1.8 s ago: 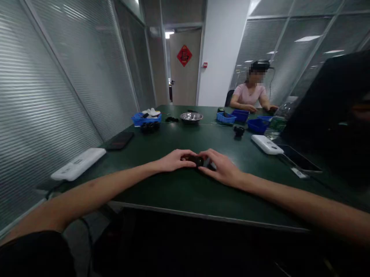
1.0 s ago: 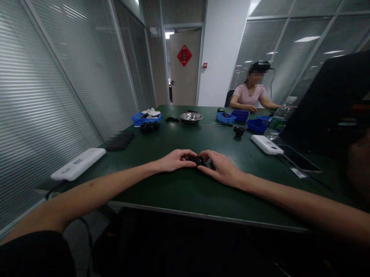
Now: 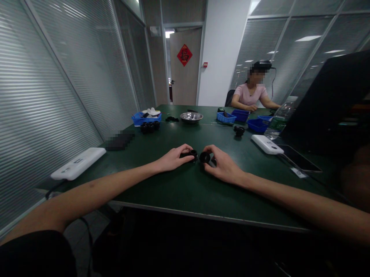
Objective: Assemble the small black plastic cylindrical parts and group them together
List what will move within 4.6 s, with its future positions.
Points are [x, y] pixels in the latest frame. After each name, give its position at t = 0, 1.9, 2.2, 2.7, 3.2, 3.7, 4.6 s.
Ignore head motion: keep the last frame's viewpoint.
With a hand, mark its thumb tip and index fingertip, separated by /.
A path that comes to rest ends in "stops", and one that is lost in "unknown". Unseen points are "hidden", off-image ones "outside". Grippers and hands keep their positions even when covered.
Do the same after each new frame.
black plastic cylindrical base: [193, 155] [192, 156] [192, 156] [193, 156] [193, 156] [192, 157] [195, 163]

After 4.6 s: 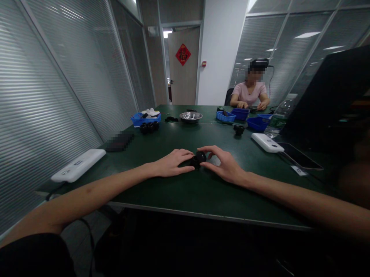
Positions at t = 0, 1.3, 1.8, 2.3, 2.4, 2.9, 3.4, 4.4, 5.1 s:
black plastic cylindrical base: [195, 162] [196, 165] [197, 165] [197, 164] [197, 164] [197, 164] [198, 166] [156, 131] [158, 129]
black plastic round cap: [201, 157] [195, 160] [198, 159] [190, 142] [183, 135] [188, 140] [198, 161] [156, 126] [158, 125]
left hand: [194, 169]/[197, 161] [195, 171]/[197, 155] [196, 172]/[200, 156] [189, 149]/[189, 138] [184, 142]/[183, 132] [188, 147]/[188, 138] [196, 168]/[199, 157] [162, 135]/[153, 131] [170, 142]/[166, 136]
right hand: [204, 164]/[200, 152] [203, 168]/[195, 162] [202, 169]/[200, 155] [207, 161]/[205, 150] [208, 158]/[206, 147] [209, 156]/[207, 146] [209, 157]/[205, 147] [208, 161]/[202, 152] [207, 161]/[201, 152]

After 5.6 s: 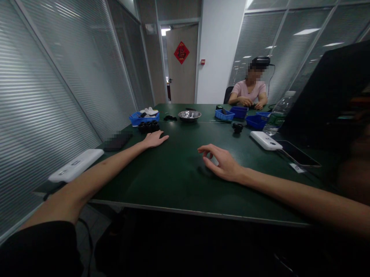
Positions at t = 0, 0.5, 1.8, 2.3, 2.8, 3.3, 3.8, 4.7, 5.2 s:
black plastic cylindrical part: [237, 129] [237, 129] [236, 127] [235, 127] [235, 127] [206, 143] [184, 176] [186, 174] [187, 173]
left hand: [168, 136]/[164, 132] [174, 145]/[171, 137] [207, 219]/[229, 192] [206, 221]/[228, 191] [204, 220]/[227, 191] [184, 143]/[184, 152] [173, 143]/[170, 145] stops
right hand: [205, 160]/[199, 152] [210, 149]/[206, 142] [233, 128]/[236, 124] [233, 128]/[236, 124] [232, 128]/[235, 125] [206, 147]/[204, 141] [183, 185]/[170, 166] [198, 182]/[189, 151] [193, 179]/[184, 166]

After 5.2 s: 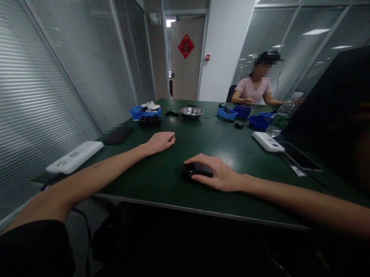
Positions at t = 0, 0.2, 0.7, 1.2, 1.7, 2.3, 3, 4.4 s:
black plastic cylindrical part: [188, 171] [194, 168] [195, 167] [201, 159] [201, 159] [200, 157] stops
left hand: [175, 140]/[172, 142] [175, 140]/[172, 142] [183, 147]/[181, 148] [198, 167]/[200, 158] [199, 164]/[202, 160] [198, 162]/[203, 155] stops
right hand: [195, 178]/[186, 164] [198, 175]/[195, 162] [202, 173]/[197, 162] [204, 167]/[203, 156] [204, 167]/[202, 156] [204, 166]/[204, 152] [205, 162]/[204, 153] [206, 159]/[203, 150]

